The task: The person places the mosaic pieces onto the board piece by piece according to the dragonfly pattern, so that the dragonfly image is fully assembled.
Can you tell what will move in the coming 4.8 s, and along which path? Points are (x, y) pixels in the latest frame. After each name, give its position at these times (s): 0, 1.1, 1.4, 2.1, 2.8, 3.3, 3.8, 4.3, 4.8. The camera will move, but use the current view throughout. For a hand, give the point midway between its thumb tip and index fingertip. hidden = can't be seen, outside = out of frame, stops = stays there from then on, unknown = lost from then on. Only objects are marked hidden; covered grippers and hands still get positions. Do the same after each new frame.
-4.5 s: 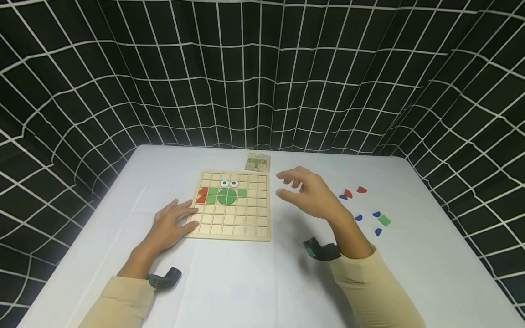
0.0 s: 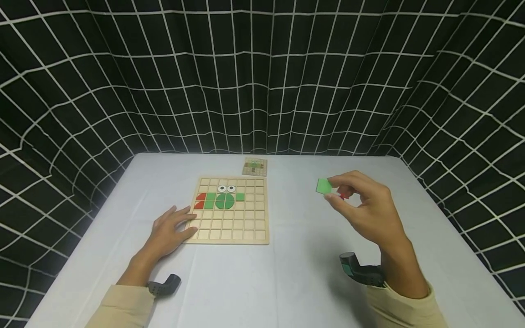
green square tile: (324, 187) (254, 188) (246, 192) (240, 204) stops
right hand: (334, 192) (261, 189) (253, 194) (246, 203) (247, 201) (264, 190) (301, 188) (338, 173) (351, 172)

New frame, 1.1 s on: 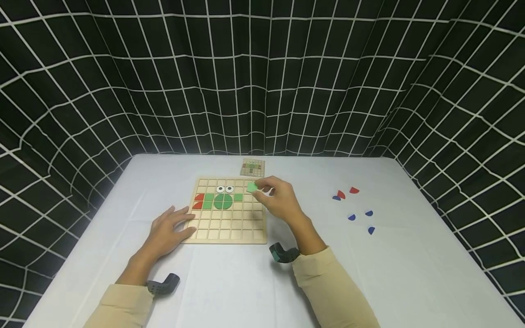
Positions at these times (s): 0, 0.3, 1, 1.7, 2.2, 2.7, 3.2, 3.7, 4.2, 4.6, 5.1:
green square tile: (253, 188) (244, 192) (238, 204) stops
right hand: (259, 189) (251, 194) (244, 203) (246, 201) (262, 190) (299, 187) (335, 172) (347, 172) (345, 185) (345, 193) (349, 193)

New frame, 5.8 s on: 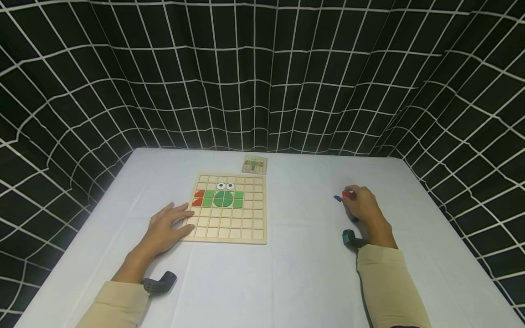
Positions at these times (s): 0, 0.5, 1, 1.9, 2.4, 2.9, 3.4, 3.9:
red quarter-circle tile: (347, 194) (352, 187) (346, 171) (282, 174) (255, 176) (250, 187) (249, 193) (248, 195)
right hand: (350, 194) (355, 186) (347, 169) (282, 175) (255, 177) (250, 188) (250, 195) (252, 192)

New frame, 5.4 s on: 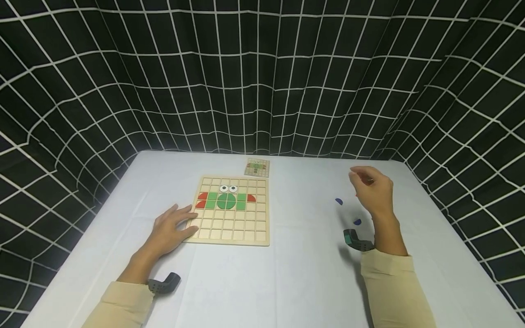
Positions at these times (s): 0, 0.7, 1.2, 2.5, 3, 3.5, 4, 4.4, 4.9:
red quarter-circle tile: hidden hidden (358, 195) (360, 181) (344, 174) (312, 174) (275, 173) (257, 182) (254, 193)
right hand: (358, 171) (368, 188) (361, 197) (362, 179) (346, 172) (312, 172) (275, 172) (257, 181) (254, 194)

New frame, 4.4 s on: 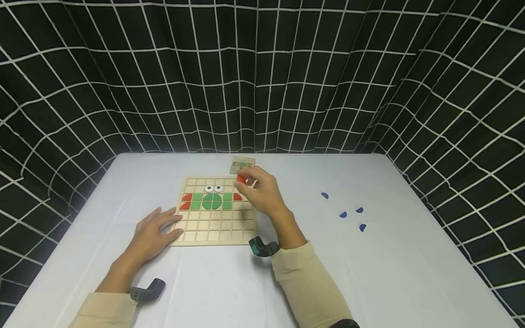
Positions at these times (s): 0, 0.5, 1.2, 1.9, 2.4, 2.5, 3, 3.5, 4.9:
red quarter-circle tile: (242, 179) (240, 192) (237, 202) stops
right hand: (242, 179) (240, 192) (236, 203) (238, 205) (247, 194) (252, 187) (299, 168) (330, 175) (330, 196)

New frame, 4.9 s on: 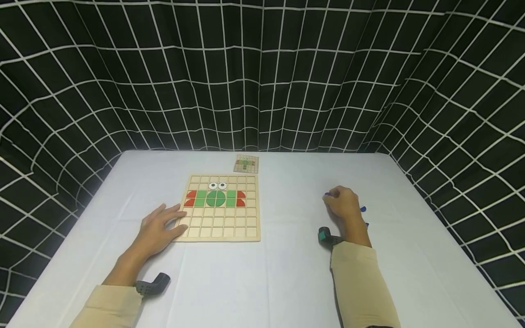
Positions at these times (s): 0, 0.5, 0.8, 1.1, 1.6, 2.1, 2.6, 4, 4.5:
blue semicircle tile: (328, 194) (331, 174) (322, 167) (294, 170) (240, 181) (216, 195) (210, 204) (211, 211) (211, 211)
right hand: (333, 194) (337, 175) (329, 168) (299, 171) (245, 185) (220, 196) (214, 205) (230, 190) (275, 176)

